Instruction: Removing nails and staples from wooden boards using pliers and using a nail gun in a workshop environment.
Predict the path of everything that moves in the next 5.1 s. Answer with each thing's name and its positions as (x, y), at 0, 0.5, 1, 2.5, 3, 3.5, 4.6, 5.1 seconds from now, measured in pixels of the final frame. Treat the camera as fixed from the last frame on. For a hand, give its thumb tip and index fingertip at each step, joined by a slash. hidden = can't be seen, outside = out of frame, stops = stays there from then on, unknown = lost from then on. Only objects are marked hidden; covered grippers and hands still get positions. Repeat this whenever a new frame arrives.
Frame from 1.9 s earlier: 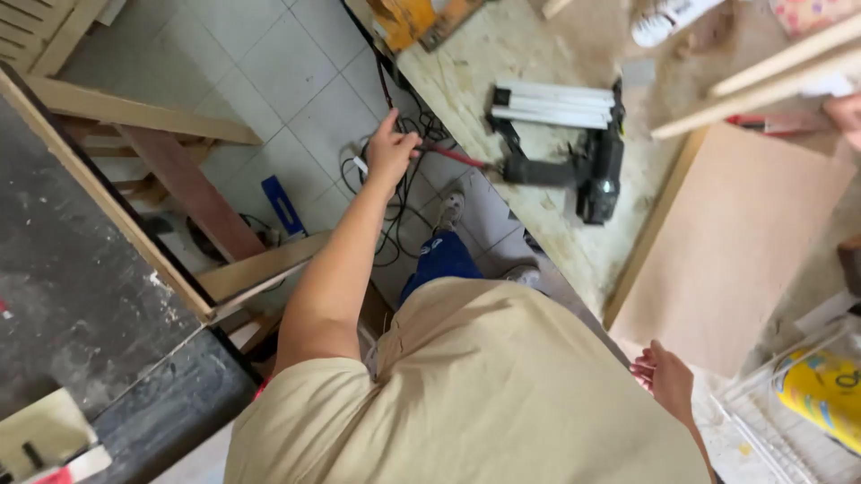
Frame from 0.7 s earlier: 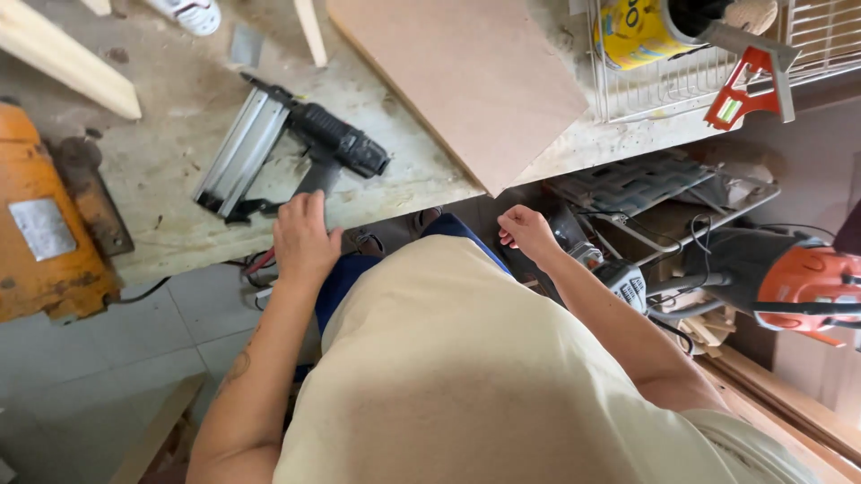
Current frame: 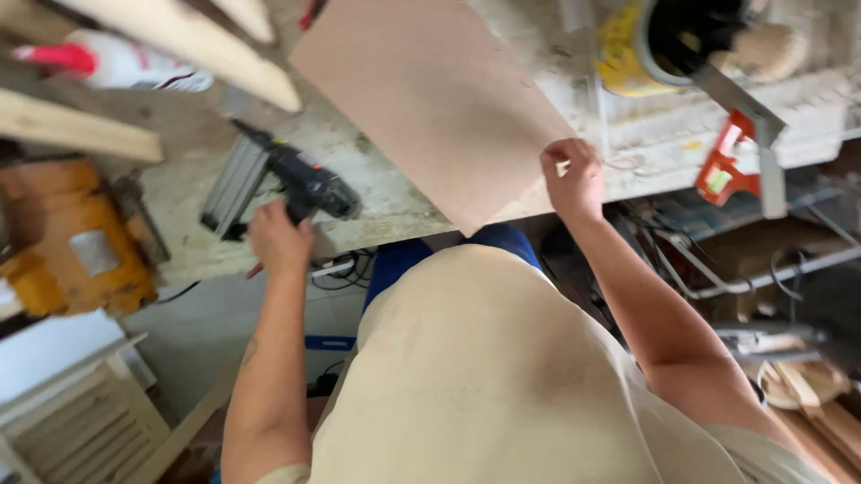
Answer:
wooden board with plywood face: (433, 97) (431, 98) (435, 110) (437, 101) (437, 101) (437, 101) (443, 82) (443, 77)
red-handled cutting pliers: hidden hidden hidden hidden (423, 204) (489, 167) (492, 155) (495, 154)
left hand: (306, 224)/(283, 206) (390, 210)/(377, 179) (391, 197)/(376, 153) (260, 251)/(245, 231) (445, 268)/(434, 226) (466, 209)/(470, 191) (465, 175)/(467, 170) (463, 170)/(474, 157)
right hand: (547, 155)/(547, 153) (516, 164)/(554, 124) (486, 189)/(525, 166) (67, 170)/(114, 151) (445, 244)/(435, 259) (515, 235)/(514, 233) (517, 223)/(527, 214) (514, 221)/(526, 215)

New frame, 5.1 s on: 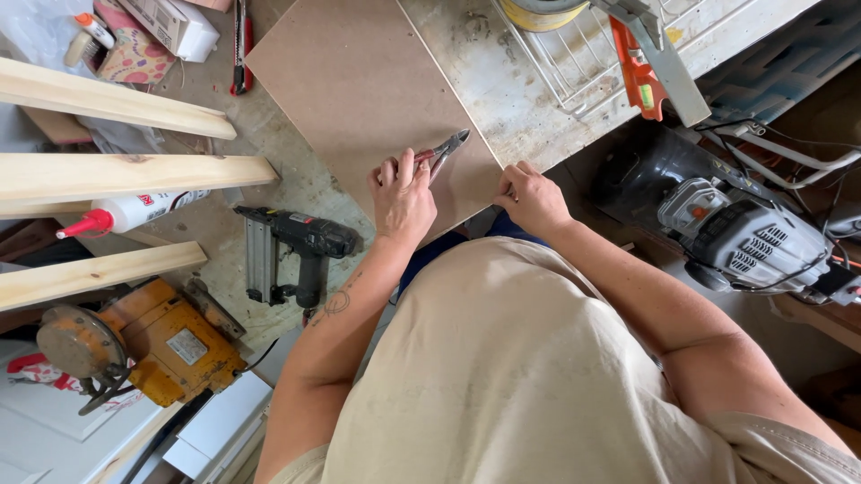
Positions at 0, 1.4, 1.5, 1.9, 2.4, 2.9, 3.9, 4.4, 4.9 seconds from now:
red-handled cutting pliers: (441, 152) (444, 151) (447, 148) (452, 155) (450, 157) (440, 140) (454, 142) (451, 146) (354, 117)
left hand: (417, 180)/(422, 164) (445, 178)/(421, 181) (447, 175)/(422, 179) (455, 182)/(427, 187) (455, 183)/(421, 186) (415, 163)/(402, 151) (427, 144)/(420, 135) (438, 190)/(424, 147) (377, 156)/(364, 152)
right hand: (497, 204)/(506, 194) (446, 202)/(486, 142) (448, 203)/(485, 142) (459, 191)/(485, 141) (459, 194)/(484, 143) (434, 189)/(485, 143) stops

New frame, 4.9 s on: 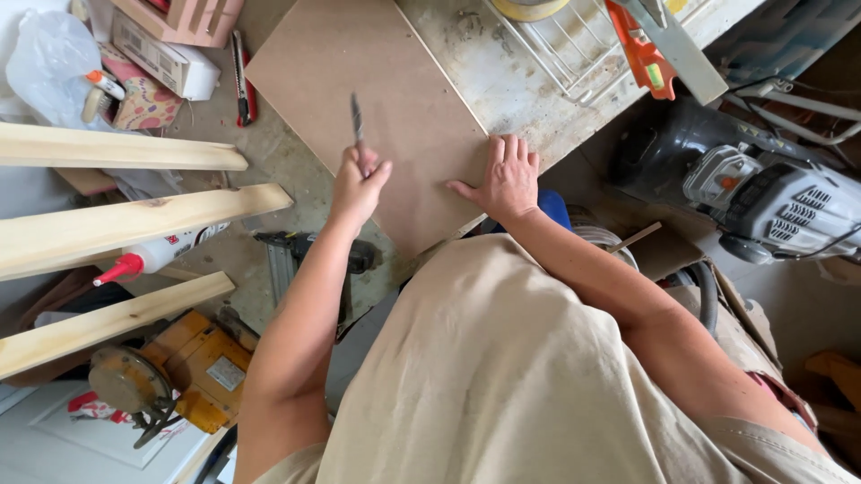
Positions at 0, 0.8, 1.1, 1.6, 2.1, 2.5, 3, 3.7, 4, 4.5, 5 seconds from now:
wooden board with plywood face: (374, 114) (369, 123) (372, 137) (362, 110) (330, 160) (395, 169) (423, 174) (467, 172) stops
red-handled cutting pliers: (359, 132) (337, 199) (324, 197) (280, 189) (247, 188) (279, 218) (339, 190) (381, 107) (383, 110) (386, 109) (396, 126)
left hand: (387, 167)/(373, 165) (361, 213)/(359, 221) (334, 211)/(337, 220) (305, 204)/(313, 190) (276, 195)/(292, 180) (289, 236)/(287, 233) (320, 214)/(317, 197) (365, 122)/(356, 107) (362, 128)/(357, 112) (359, 130)/(358, 124) (392, 157)/(378, 169)
right hand: (449, 190)/(492, 145) (450, 201)/(459, 160) (451, 223)/(471, 178) (476, 245)/(501, 192) (429, 250)/(457, 210) (451, 222)/(487, 172) (429, 167)/(450, 144) (468, 130)/(484, 100) stops

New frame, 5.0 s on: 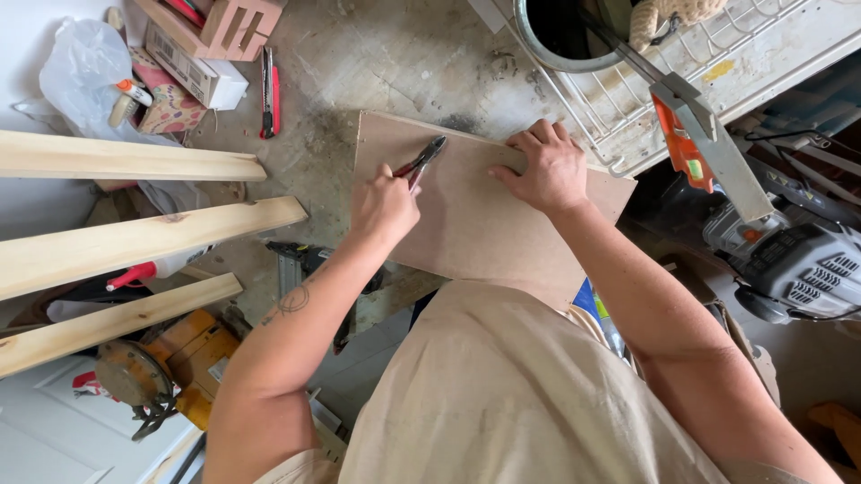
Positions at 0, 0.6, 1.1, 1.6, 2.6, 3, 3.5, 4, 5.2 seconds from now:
wooden board with plywood face: (487, 212) (489, 212) (489, 210) (489, 210) (489, 211) (489, 210) (489, 210) (488, 206) (462, 204)
red-handled cutting pliers: (424, 160) (418, 154) (422, 152) (426, 162) (432, 149) (429, 148) (431, 148) (387, 157) (343, 182)
left hand: (417, 191)/(401, 200) (392, 182)/(386, 177) (397, 180)/(388, 185) (429, 188)/(427, 209) (416, 174)/(398, 184) (405, 166)/(392, 146) (410, 174)/(401, 156) (403, 191)/(389, 187) (337, 209)/(329, 208)
right hand: (494, 173)/(514, 146) (496, 175)/(514, 148) (494, 174)/(514, 149) (493, 173)/(515, 147) (493, 174)/(516, 148) (495, 176)/(516, 148) (495, 174)/(515, 148) (480, 168)/(499, 142) (445, 161)/(462, 132)

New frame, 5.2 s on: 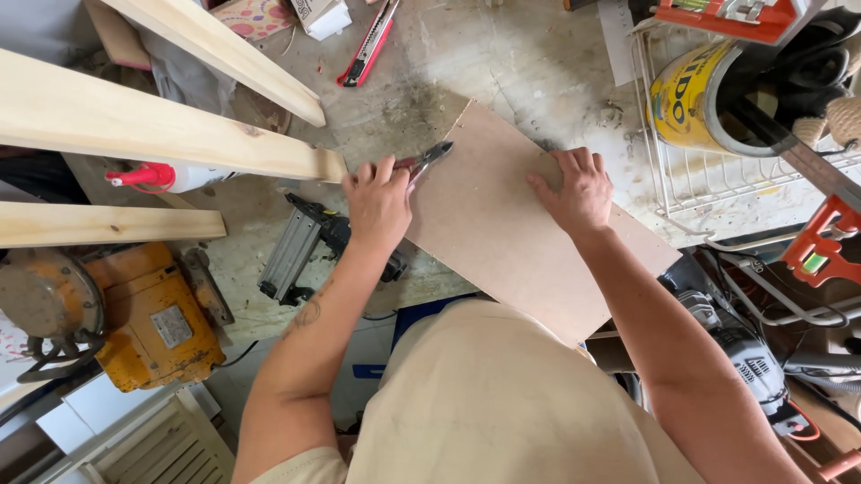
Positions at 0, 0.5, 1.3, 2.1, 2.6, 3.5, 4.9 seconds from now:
wooden board with plywood face: (527, 222) (537, 232) (532, 232) (538, 236) (535, 236) (537, 236) (530, 227)
red-handled cutting pliers: (425, 160) (424, 169) (415, 165) (428, 172) (430, 178) (400, 142) (387, 196)
left hand: (407, 184)/(401, 180) (424, 197)/(423, 189) (388, 184)/(393, 165) (408, 201)/(403, 205) (435, 203)/(433, 222) (405, 177)/(388, 179) (388, 220)/(397, 217)
right hand: (530, 176)/(553, 157) (528, 182)/(548, 161) (527, 181)/(545, 163) (526, 182)/(546, 166) (527, 182)/(547, 166) (526, 184)/(547, 167) (625, 250)/(654, 241)

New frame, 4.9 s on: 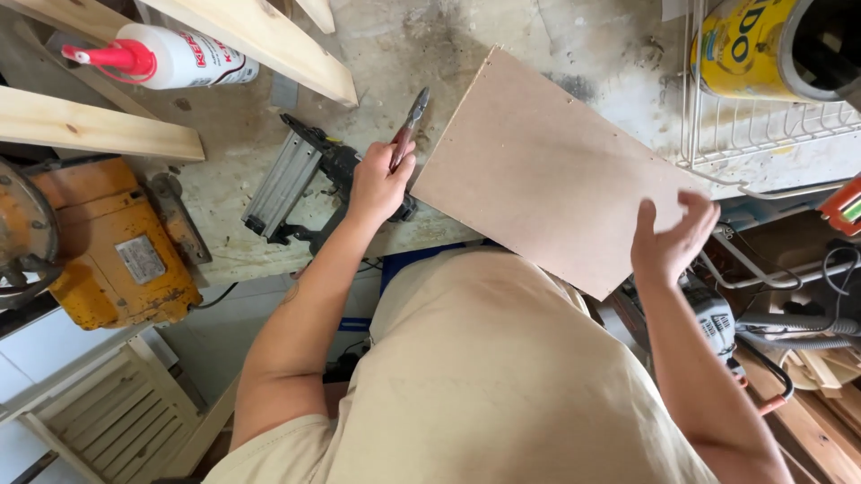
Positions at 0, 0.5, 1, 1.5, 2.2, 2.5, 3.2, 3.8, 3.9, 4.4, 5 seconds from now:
wooden board with plywood face: (554, 175) (593, 185) (589, 155) (501, 212) (565, 200) (570, 204) (578, 218) stops
red-handled cutting pliers: (409, 126) (414, 110) (398, 80) (391, 101) (380, 120) (389, 136) (397, 140) (398, 144) (398, 146) (401, 146) (392, 147)
left hand: (410, 153)/(416, 153) (426, 140)/(421, 138) (414, 107)/(415, 105) (406, 127)/(416, 121) (386, 157)/(382, 152) (370, 175)/(365, 160) (367, 184)/(367, 167) (377, 190)/(370, 173) (378, 191)/(370, 175) (394, 197)/(380, 192) (340, 174)/(335, 182)
right hand: (652, 201)/(684, 193) (711, 238)/(734, 247) (672, 234)/(735, 218) (524, 302)/(600, 230) (528, 210)/(555, 157) (520, 192)/(559, 148) (512, 201)/(553, 156) (508, 205)/(550, 164) (508, 206)/(550, 165) (504, 209)/(545, 166) (504, 204)/(545, 160)

